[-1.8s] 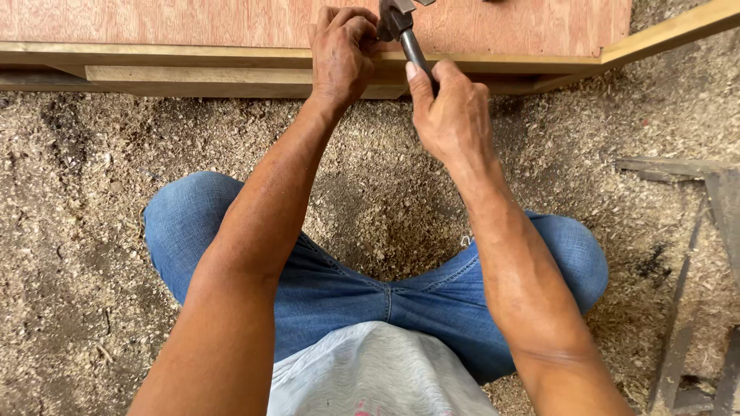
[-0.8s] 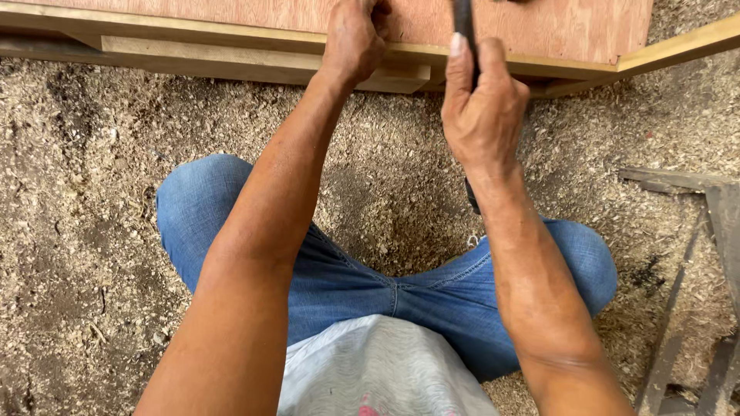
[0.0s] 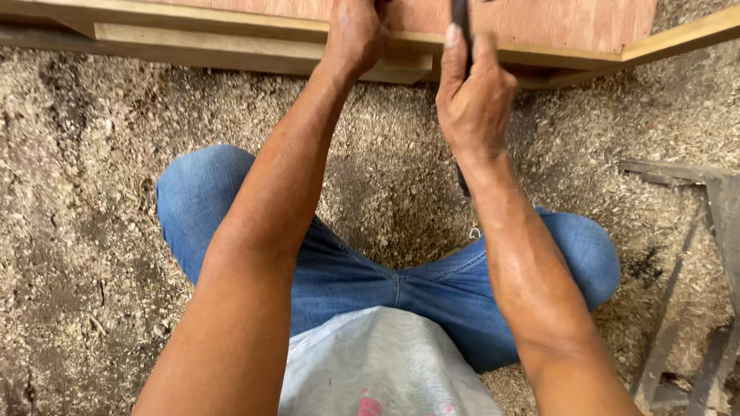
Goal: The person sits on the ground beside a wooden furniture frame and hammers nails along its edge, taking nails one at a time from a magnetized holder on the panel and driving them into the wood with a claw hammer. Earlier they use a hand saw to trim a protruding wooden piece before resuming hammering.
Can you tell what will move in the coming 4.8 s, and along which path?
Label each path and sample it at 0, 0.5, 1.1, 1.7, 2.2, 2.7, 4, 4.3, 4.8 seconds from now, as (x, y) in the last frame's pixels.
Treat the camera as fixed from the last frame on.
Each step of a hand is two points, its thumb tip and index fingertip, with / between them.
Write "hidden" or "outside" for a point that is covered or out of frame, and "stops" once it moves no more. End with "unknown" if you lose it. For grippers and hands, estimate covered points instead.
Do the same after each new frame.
claw hammer with black grip: (460, 23) (465, 16) (498, 49) (488, 45) outside outside (435, 8) stops
right hand: (449, 43)/(450, 58) (451, 48)/(457, 60) (493, 60)/(493, 85) (481, 58)/(479, 82) (401, 13)/(413, 34) (386, 6)/(400, 36) (425, 16)/(427, 55) (424, 12)/(430, 43) (426, 17)/(434, 48)

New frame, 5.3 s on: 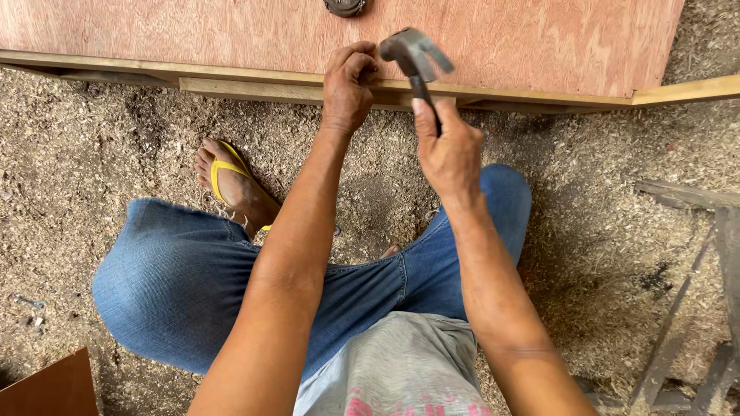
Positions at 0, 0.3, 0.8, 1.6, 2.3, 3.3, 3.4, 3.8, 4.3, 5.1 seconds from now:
claw hammer with black grip: (421, 92) (418, 93) (422, 99) (437, 96) (414, 88) (377, 85) (377, 86) (388, 89) (385, 90) (391, 88)
left hand: (373, 70)/(374, 68) (368, 71)/(376, 72) (362, 64)/(358, 66) (366, 65)/(354, 71) (369, 65)/(358, 72) (329, 57)/(334, 56) (328, 59)/(331, 59) (311, 12)/(313, 10) (323, 3)/(325, 7) (287, 11)/(291, 13)
right hand: (419, 105)/(428, 118) (415, 111)/(423, 125) (420, 112)/(430, 125) (430, 119)/(441, 104) (412, 103)/(421, 100) (376, 99)/(394, 112) (372, 97)/(390, 109) (385, 98)/(397, 110) (382, 103)/(396, 120) (386, 98)/(402, 113)

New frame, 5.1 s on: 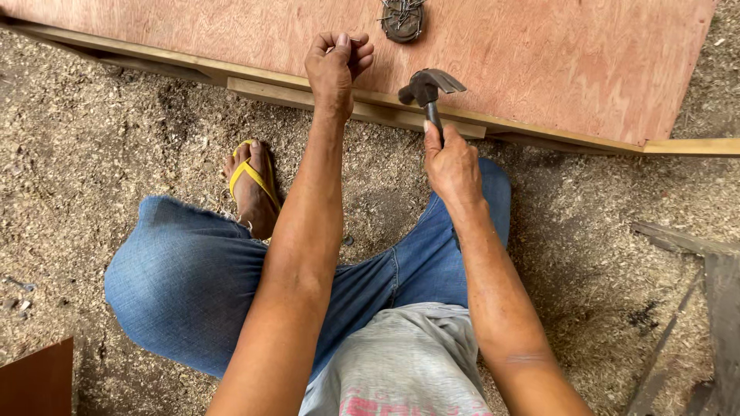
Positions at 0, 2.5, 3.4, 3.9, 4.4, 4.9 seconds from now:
claw hammer with black grip: (432, 116) (453, 96) (441, 119) (443, 123) (459, 106) (416, 97)
right hand: (428, 124)/(439, 140) (449, 108)/(451, 126) (437, 131)/(448, 139) (438, 132)/(451, 139) (455, 126)/(450, 141) (421, 114)/(427, 127)

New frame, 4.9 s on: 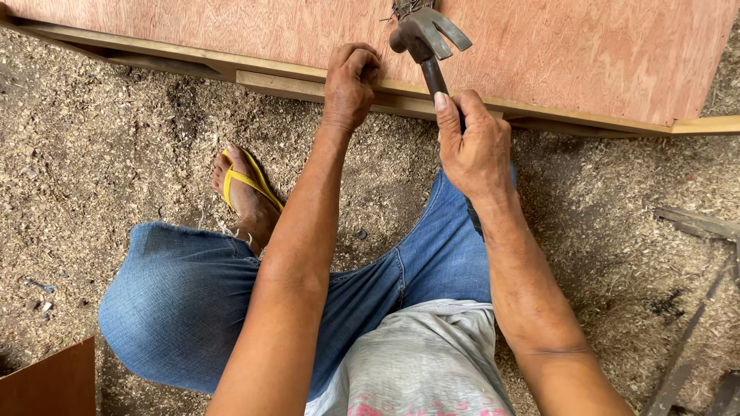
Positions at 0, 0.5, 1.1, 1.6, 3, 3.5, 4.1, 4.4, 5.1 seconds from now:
claw hammer with black grip: (435, 80) (405, 88) (430, 80) (443, 83) (424, 91) (420, 93) (416, 93) (418, 92) (427, 87)
left hand: (376, 66)/(376, 68) (375, 65)/(376, 71) (368, 65)/(371, 70) (355, 64)/(353, 66) (378, 27)/(375, 19) outside outside outside (329, 12)/(332, 4)
right hand: (441, 98)/(446, 112) (409, 105)/(420, 119) (431, 104)/(437, 110) (433, 104)/(435, 102) (422, 102)/(436, 115) (416, 106)/(432, 119) (413, 107)/(425, 121) (415, 108)/(422, 123) (423, 97)/(435, 106)

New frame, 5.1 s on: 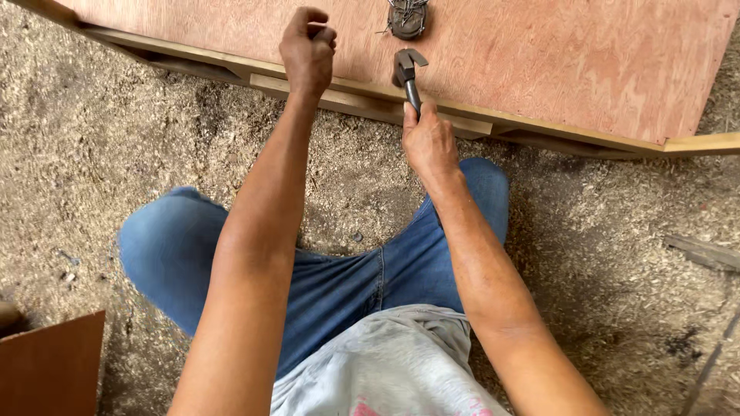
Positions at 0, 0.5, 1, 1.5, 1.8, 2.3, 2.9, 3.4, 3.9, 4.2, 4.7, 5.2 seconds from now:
claw hammer with black grip: (413, 95) (406, 96) (392, 97) (324, 79) (325, 95) (335, 90) (343, 81) (343, 92) (331, 85) (334, 89) (340, 89) (366, 94)
left hand: (328, 26)/(332, 19) (314, 65)/(324, 60) (315, 68)/(319, 67) (317, 73)/(319, 67) (324, 77)/(322, 66) (323, 75)/(325, 66) (316, 69)/(315, 55) (318, 67)/(305, 48) (312, 66)/(307, 48) stops
right hand: (408, 103)/(421, 114) (398, 105)/(411, 120) (385, 108)/(394, 125) (315, 92)/(326, 85) (321, 103)/(332, 113) (329, 100)/(341, 108) (333, 97)/(347, 101) (329, 99)/(344, 92) (327, 95)/(338, 93) (331, 100)/(343, 89) (334, 97)/(347, 100) (357, 102)/(367, 112)

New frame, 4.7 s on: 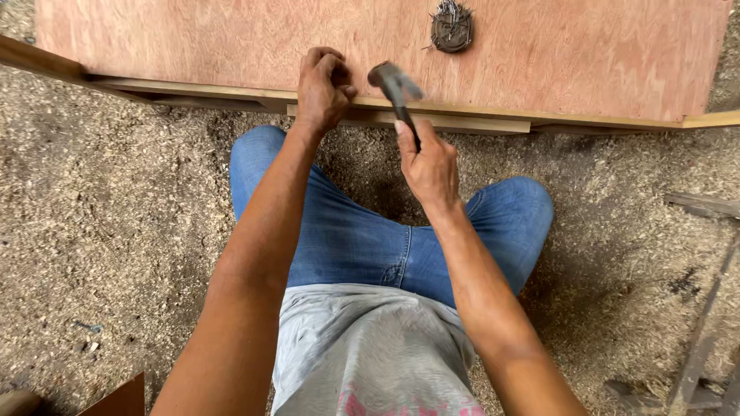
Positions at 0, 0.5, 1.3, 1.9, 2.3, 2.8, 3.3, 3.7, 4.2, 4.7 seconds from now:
claw hammer with black grip: (405, 117) (424, 116) (441, 109) (425, 114) (432, 110) (389, 110) (366, 98) (353, 94) (349, 106) (350, 101)
left hand: (349, 89)/(344, 75) (349, 88)/(343, 77) (389, 58)/(384, 50) outside/(418, 4) (324, 28)/(326, 25) (313, 75)/(316, 70) (312, 83)/(316, 82) (310, 82)/(316, 82) (317, 85)/(318, 79) (308, 77)/(290, 75)
right hand: (402, 126)/(410, 126) (419, 126)/(423, 132) (434, 117)/(445, 131) (422, 123)/(428, 137) (426, 117)/(436, 130) (388, 121)/(400, 134) (367, 112)/(381, 128) (352, 113)/(368, 124) (344, 120)/(363, 127) (345, 114)/(361, 120)

